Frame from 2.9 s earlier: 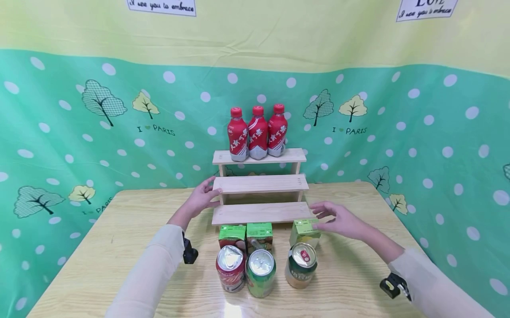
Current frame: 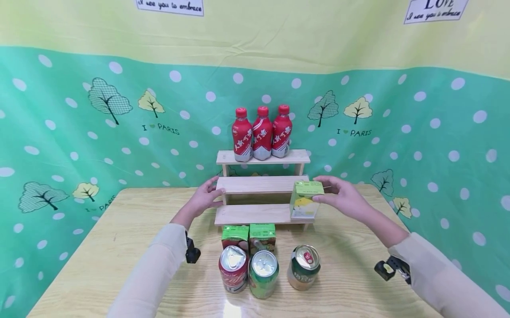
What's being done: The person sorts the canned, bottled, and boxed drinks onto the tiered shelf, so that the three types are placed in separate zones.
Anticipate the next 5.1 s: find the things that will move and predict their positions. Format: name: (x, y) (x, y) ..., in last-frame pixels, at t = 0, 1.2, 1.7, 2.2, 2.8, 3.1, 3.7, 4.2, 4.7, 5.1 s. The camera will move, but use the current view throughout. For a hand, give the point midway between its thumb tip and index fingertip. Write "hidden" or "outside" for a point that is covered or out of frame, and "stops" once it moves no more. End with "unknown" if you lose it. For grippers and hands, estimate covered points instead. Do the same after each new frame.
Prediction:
yellow-green juice box: (305, 200) (268, 177) (255, 174) (248, 173) (244, 171) stops
right hand: (311, 189) (269, 166) (256, 163) (249, 162) (244, 159) (244, 158) (244, 158) (253, 168) (257, 187) (260, 206)

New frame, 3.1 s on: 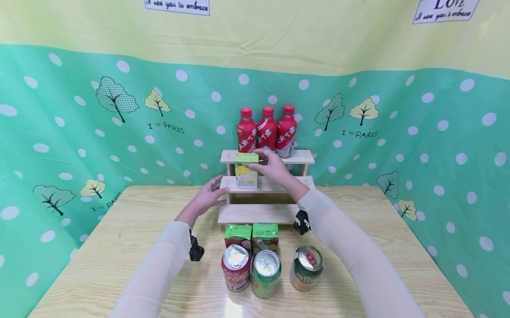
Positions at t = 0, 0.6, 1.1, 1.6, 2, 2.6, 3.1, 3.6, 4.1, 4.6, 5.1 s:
green mixed-fruit juice box: (265, 237) (265, 237) (265, 237) (265, 237) (265, 237) (265, 237) (266, 237) (267, 237) (273, 231) (285, 214) (290, 195)
right hand: (248, 158) (248, 158) (257, 167) (261, 187) (263, 207) (266, 230) (265, 237) (266, 235) (274, 223) (287, 205) (293, 185)

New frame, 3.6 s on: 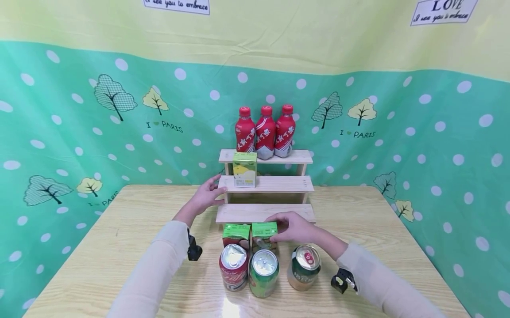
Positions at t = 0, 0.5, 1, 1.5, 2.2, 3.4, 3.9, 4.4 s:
green mixed-fruit juice box: (265, 236) (271, 230) (283, 213) (288, 195) (287, 178) (271, 170) stops
right hand: (264, 234) (272, 222) (285, 204) (291, 184) (288, 167) (271, 157) (271, 155) (281, 164)

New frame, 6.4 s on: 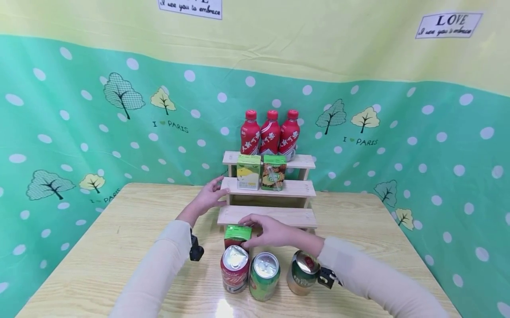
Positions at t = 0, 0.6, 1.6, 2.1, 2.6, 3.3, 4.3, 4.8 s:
green and red apple juice box: (237, 236) (237, 237) (242, 237) (246, 231) (256, 222) (277, 207) (306, 188) (311, 181)
right hand: (237, 237) (236, 240) (240, 235) (246, 225) (258, 213) (281, 196) (312, 178) (316, 172)

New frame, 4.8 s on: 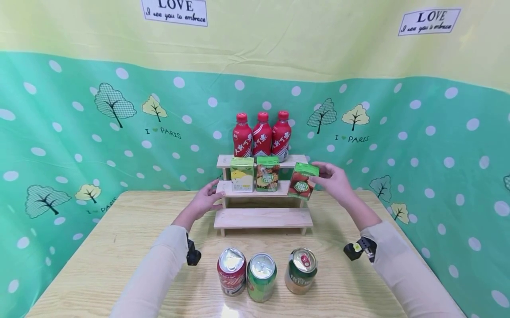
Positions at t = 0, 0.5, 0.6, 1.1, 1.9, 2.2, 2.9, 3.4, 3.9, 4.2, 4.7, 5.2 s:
green and red apple juice box: (304, 180) (303, 175) (303, 173) (299, 171) (292, 172) stops
right hand: (309, 170) (309, 163) (308, 162) (303, 159) (295, 159) (294, 159) (301, 165) (301, 185) (297, 228) (300, 254) (300, 268) (297, 270)

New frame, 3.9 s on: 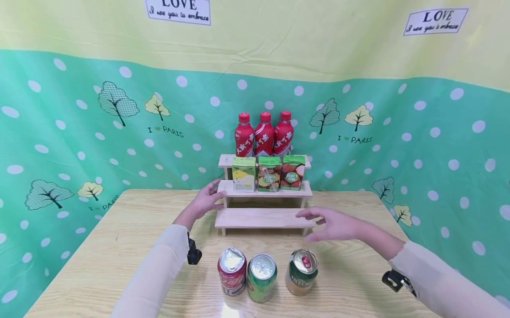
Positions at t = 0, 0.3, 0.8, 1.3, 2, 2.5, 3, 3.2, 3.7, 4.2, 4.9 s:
dark green and gold can: (302, 271) (302, 271) (302, 271) (301, 271) (301, 269) (299, 256) (294, 245) (290, 240) (277, 227) (267, 217) (254, 207)
right hand: (298, 229) (300, 255) (300, 268) (297, 271) (296, 267) (294, 252) (289, 241) (286, 235) (273, 222) (261, 210) (247, 200)

